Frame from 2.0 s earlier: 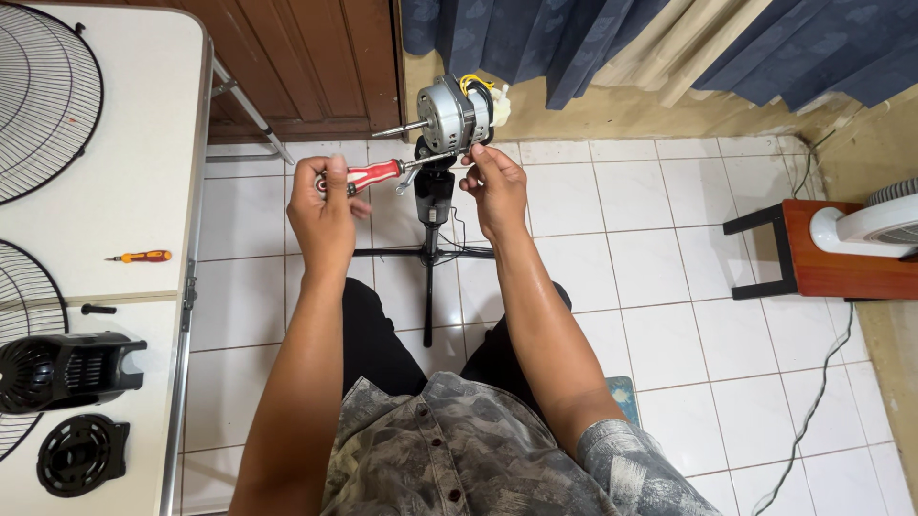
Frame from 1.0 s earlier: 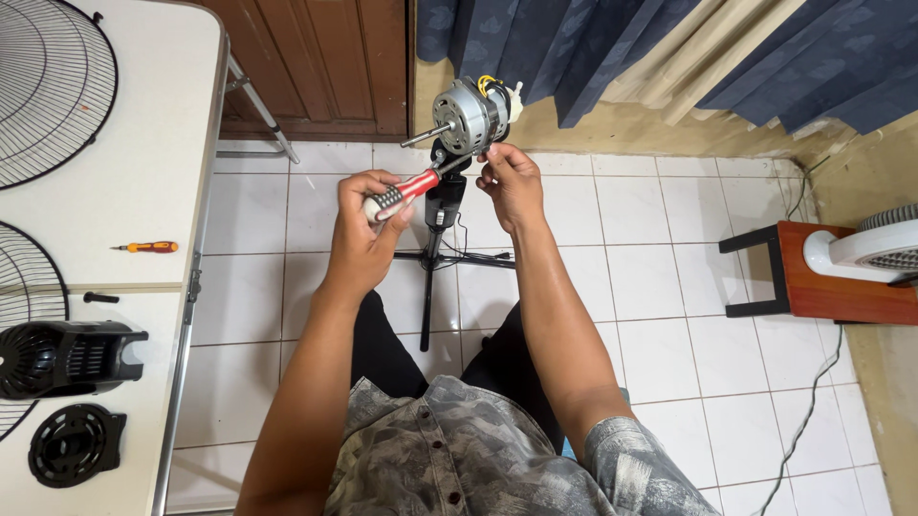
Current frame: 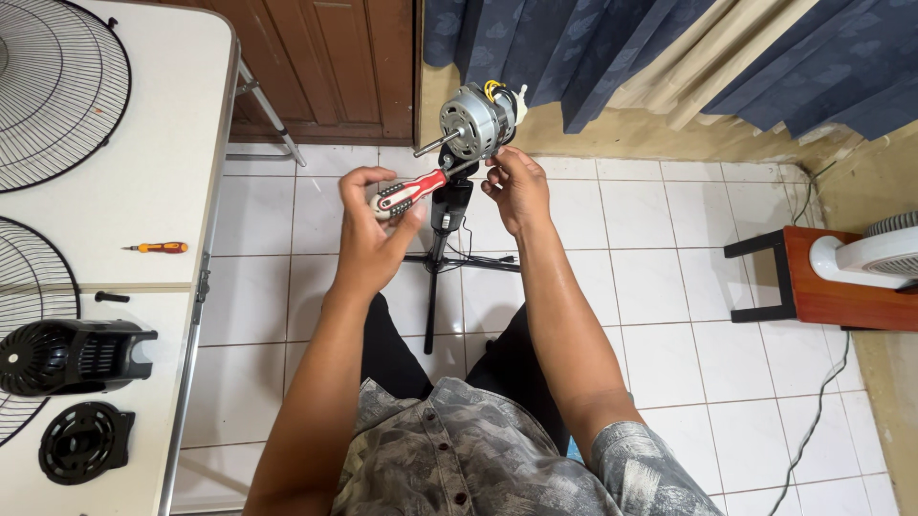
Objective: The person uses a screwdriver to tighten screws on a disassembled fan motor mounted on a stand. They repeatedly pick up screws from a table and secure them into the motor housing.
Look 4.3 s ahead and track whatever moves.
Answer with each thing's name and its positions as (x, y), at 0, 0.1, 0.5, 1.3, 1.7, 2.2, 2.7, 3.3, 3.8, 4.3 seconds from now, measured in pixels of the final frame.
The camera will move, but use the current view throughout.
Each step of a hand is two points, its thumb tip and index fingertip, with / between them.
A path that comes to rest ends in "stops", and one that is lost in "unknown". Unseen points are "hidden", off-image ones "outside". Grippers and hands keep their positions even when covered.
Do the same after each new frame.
left hand: (418, 207)/(383, 176) (413, 211)/(387, 177) (401, 190)/(387, 189) (413, 200)/(379, 178) (409, 202)/(390, 210) (420, 207)/(401, 197) (420, 216)/(401, 200) (430, 221)/(390, 200) (399, 189)/(402, 205) (413, 201)/(400, 189)

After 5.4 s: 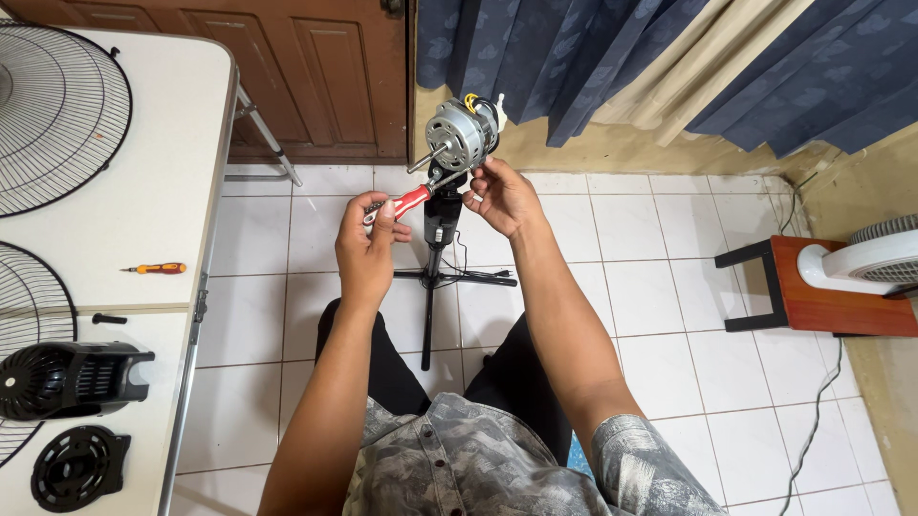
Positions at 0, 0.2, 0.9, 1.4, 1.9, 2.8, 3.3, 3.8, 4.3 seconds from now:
red and white flag-patterned screwdriver: (415, 198) (417, 197) (415, 199) (418, 205) (421, 201) (425, 200) (431, 206) (434, 207) (420, 198)
silver fan motor: (463, 133) (471, 135) stops
left hand: (391, 202)/(388, 198) (404, 213)/(386, 196) (395, 216)/(383, 186) (396, 206)/(390, 204) (395, 205)/(390, 211) (415, 223)/(387, 197) (415, 214)/(404, 213) (427, 230)/(402, 217) (399, 206)/(394, 190)

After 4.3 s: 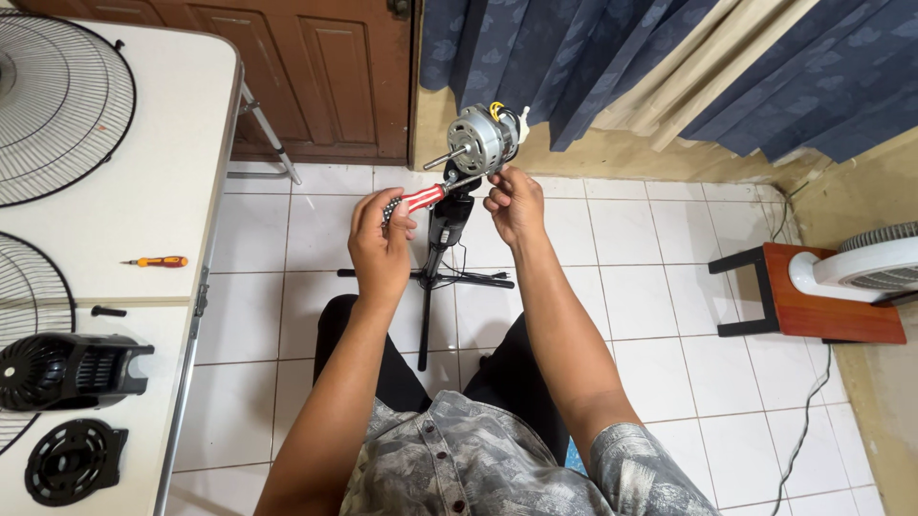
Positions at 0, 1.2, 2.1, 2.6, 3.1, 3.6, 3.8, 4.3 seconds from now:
left hand: (407, 203)/(401, 187) (397, 192)/(385, 184) (400, 196)/(389, 198) (405, 202)/(393, 191) (413, 215)/(392, 195) (439, 226)/(402, 195) (436, 215)/(416, 199) (423, 199)/(412, 191)

